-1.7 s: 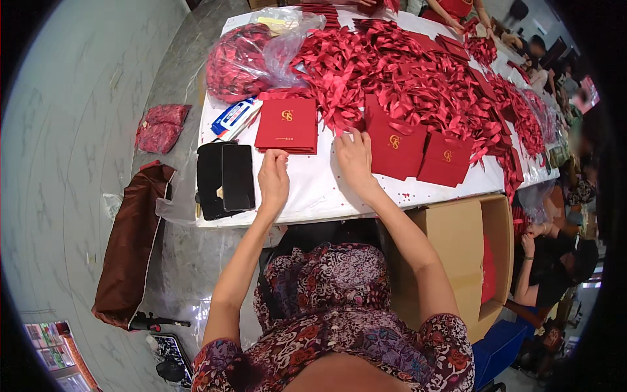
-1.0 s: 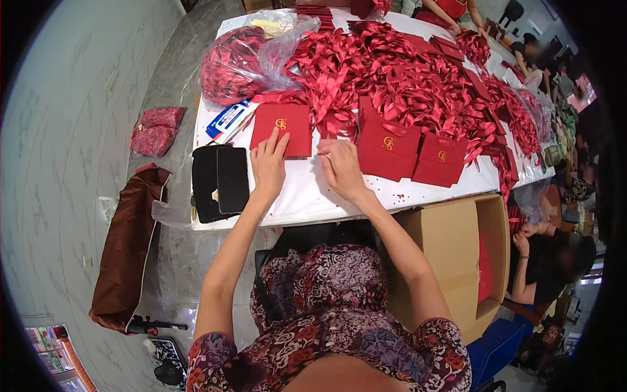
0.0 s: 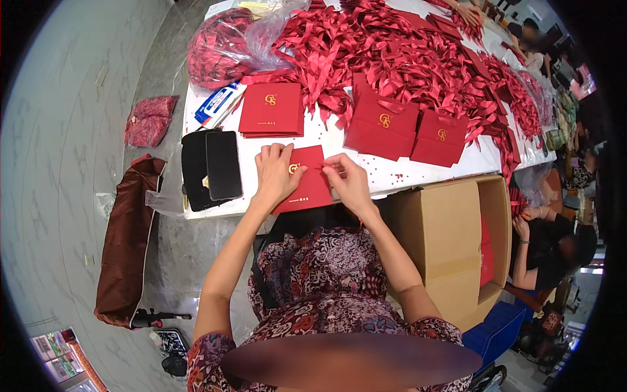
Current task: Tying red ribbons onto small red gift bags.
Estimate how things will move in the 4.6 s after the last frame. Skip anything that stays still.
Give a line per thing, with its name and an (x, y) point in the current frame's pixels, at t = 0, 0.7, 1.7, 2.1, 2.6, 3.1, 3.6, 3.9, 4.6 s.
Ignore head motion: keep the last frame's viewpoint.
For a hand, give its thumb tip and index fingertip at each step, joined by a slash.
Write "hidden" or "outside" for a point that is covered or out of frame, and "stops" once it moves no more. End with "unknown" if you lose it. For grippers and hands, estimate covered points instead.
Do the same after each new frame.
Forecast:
small red gift bag with gold logo: (301, 179) (306, 187) (299, 191) (298, 193) (296, 188) (298, 181) (298, 181) (298, 181) (313, 183)
red satin ribbon: (328, 169) (322, 164) (324, 183) (321, 181) (317, 180) (318, 178) (316, 174) (322, 162) (324, 156)
left hand: (302, 169)/(292, 146) (307, 168)/(305, 158) (309, 175)/(313, 168) (313, 177)/(311, 170) (302, 163)/(293, 157) (316, 177)/(320, 172) (296, 188)/(302, 194) (299, 181)/(299, 180) (303, 177)/(287, 152)
right hand: (326, 167)/(328, 163) (319, 162)/(324, 162) (320, 167)/(324, 170) (317, 158)/(318, 162) (328, 193)/(335, 191) (311, 155)/(315, 156) (330, 155)/(340, 151) (299, 196)/(301, 176) (311, 171)/(316, 168)

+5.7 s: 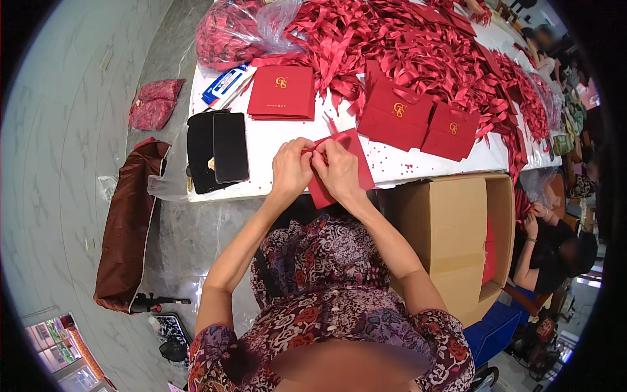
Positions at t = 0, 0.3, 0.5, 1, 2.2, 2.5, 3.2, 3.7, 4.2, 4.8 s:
small red gift bag with gold logo: (339, 170) (335, 165) (323, 172) (320, 180) (322, 190) (324, 190) (310, 180) (291, 171) (303, 169) (303, 170)
red satin ribbon: (336, 140) (336, 142) (316, 163) (318, 183) (317, 183) (318, 185) (343, 141) (297, 125) (306, 122) (307, 122)
red satin ribbon: hidden hidden hidden hidden hidden hidden hidden (338, 102) (329, 112) (335, 119)
left hand: (305, 150)/(306, 144) (310, 150)/(306, 145) (308, 150)/(302, 144) (313, 159)/(314, 154) (318, 140)/(315, 140) (315, 142)/(315, 141) (306, 191)/(303, 181) (287, 193)/(288, 162) (316, 179)/(315, 150) (330, 148)/(334, 147)
right hand: (316, 154)/(323, 151) (316, 158)/(319, 149) (325, 153)/(324, 146) (318, 149)/(317, 150) (325, 135)/(327, 133) (324, 135)/(327, 133) (356, 112)/(353, 113) (335, 116)/(345, 113) (332, 124)/(339, 123) (337, 145)/(337, 138)

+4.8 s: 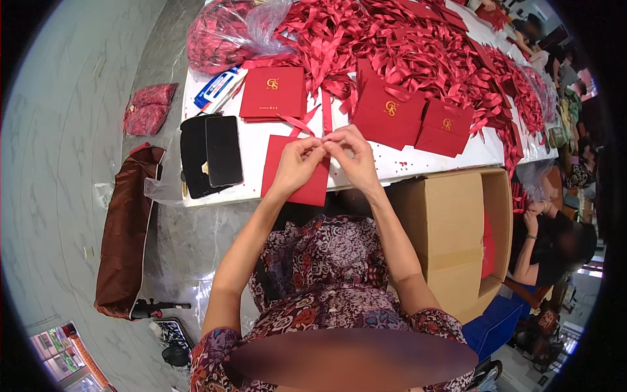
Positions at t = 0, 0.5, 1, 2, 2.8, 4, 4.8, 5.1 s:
small red gift bag with gold logo: (296, 171) (305, 174) (305, 175) (295, 180) (298, 177) (306, 178) (312, 180) (325, 173)
red satin ribbon: (326, 120) (329, 147) (325, 148) (329, 184) (320, 163) (306, 158) (304, 160) (343, 163)
left hand: (322, 148)/(327, 147) (308, 155)/(307, 137) (310, 157)/(314, 148) (314, 160)/(312, 152) (308, 147)/(304, 140) (292, 158)/(288, 145) (288, 161)/(289, 154) (289, 161)/(291, 157)
right hand: (329, 145)/(329, 138) (332, 155)/(331, 146) (323, 155)/(328, 153) (316, 139)/(318, 145) (326, 151)/(331, 148) (304, 159)/(308, 156) (299, 163)/(305, 160) (301, 165)/(307, 163)

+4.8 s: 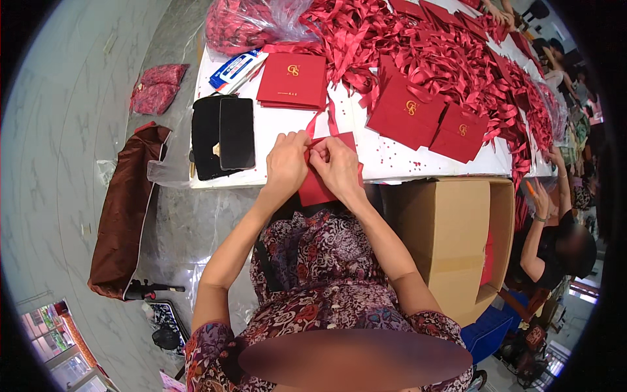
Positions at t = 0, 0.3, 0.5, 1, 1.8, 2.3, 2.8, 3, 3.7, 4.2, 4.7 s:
small red gift bag with gold logo: (325, 171) (339, 165) (340, 167) (326, 177) (325, 184) (327, 184) (325, 183) (329, 181) (332, 171) (333, 172) (397, 105)
red satin ribbon: (318, 150) (358, 158) (363, 163) (337, 188) (324, 184) (324, 182) (324, 186) (328, 185) (341, 143) (348, 120) (407, 78)
left hand: (302, 150)/(304, 143) (303, 150)/(306, 146) (310, 149)/(308, 145) (315, 154)/(314, 148) (313, 151)/(306, 147) (315, 144)/(308, 133) (318, 141)/(318, 133) (321, 141)/(322, 134) (320, 160)/(318, 142) (323, 171)/(316, 150) (379, 117)/(360, 81)
right hand: (314, 153)/(320, 150) (315, 155)/(322, 153) (316, 157)/(321, 151) (326, 144)/(326, 144) (338, 132)/(346, 135) (347, 136)/(355, 139) (331, 134)/(336, 135) (329, 133)/(330, 133) (350, 120)/(349, 120) (368, 113)/(371, 103) (403, 126)/(429, 110)

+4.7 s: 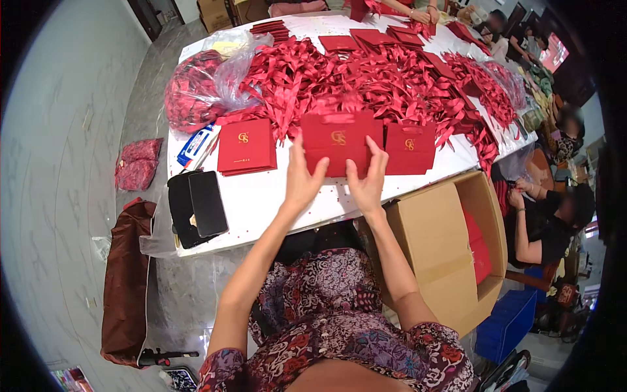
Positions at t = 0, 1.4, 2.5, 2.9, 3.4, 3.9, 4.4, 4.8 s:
small red gift bag with gold logo: (337, 145) (350, 140) stops
small red gift bag with gold logo: (245, 145) (246, 147) (280, 209) (289, 215) (297, 222) (297, 227) (290, 228) (288, 229)
red satin ribbon: hidden (316, 150) (313, 196) (324, 210) (304, 195) (300, 199) (317, 222) (318, 224)
left hand: (324, 160)/(301, 133) (261, 175)/(253, 150) (293, 218)/(285, 199) (292, 209)/(276, 185) (298, 208)/(286, 191) (296, 205)/(296, 195) (295, 212)/(296, 204) (302, 214)/(300, 208)
right hand: (349, 162)/(368, 139) (330, 171)/(326, 156) (319, 221)/(324, 214) (307, 174)/(315, 172) (303, 197)/(308, 194) (305, 199)/(309, 195) (306, 200)/(310, 199) (301, 190)/(308, 194)

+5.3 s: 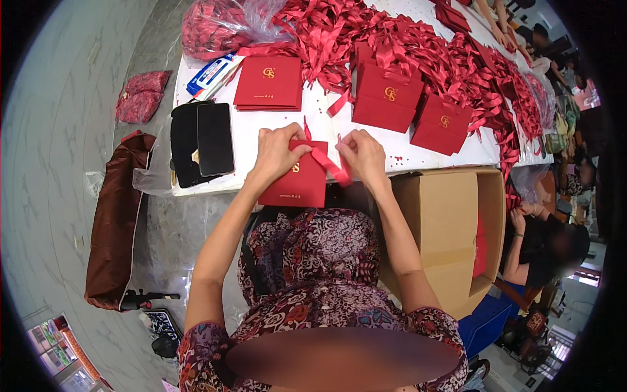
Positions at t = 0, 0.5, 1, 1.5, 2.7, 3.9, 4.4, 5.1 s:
small red gift bag with gold logo: (295, 174) (292, 167) (296, 166) (316, 173) (323, 181) (311, 175) (311, 185) (317, 181)
red satin ribbon: (331, 167) (316, 152) (312, 147) (318, 138) (318, 141) (315, 183) (320, 177) (321, 179)
left hand: (309, 149)/(300, 142) (318, 149)/(318, 145) (285, 159)/(279, 141) (297, 161)/(288, 138) (304, 154)/(302, 149) (307, 156)/(305, 152) (302, 150)/(292, 145) (310, 136)/(310, 136)
right hand: (340, 146)/(349, 147) (326, 158)/(332, 155) (312, 167)/(318, 163) (309, 154)/(315, 152) (311, 159)/(318, 156) (305, 139)/(309, 141) (314, 130)/(322, 132) (316, 130)/(316, 130)

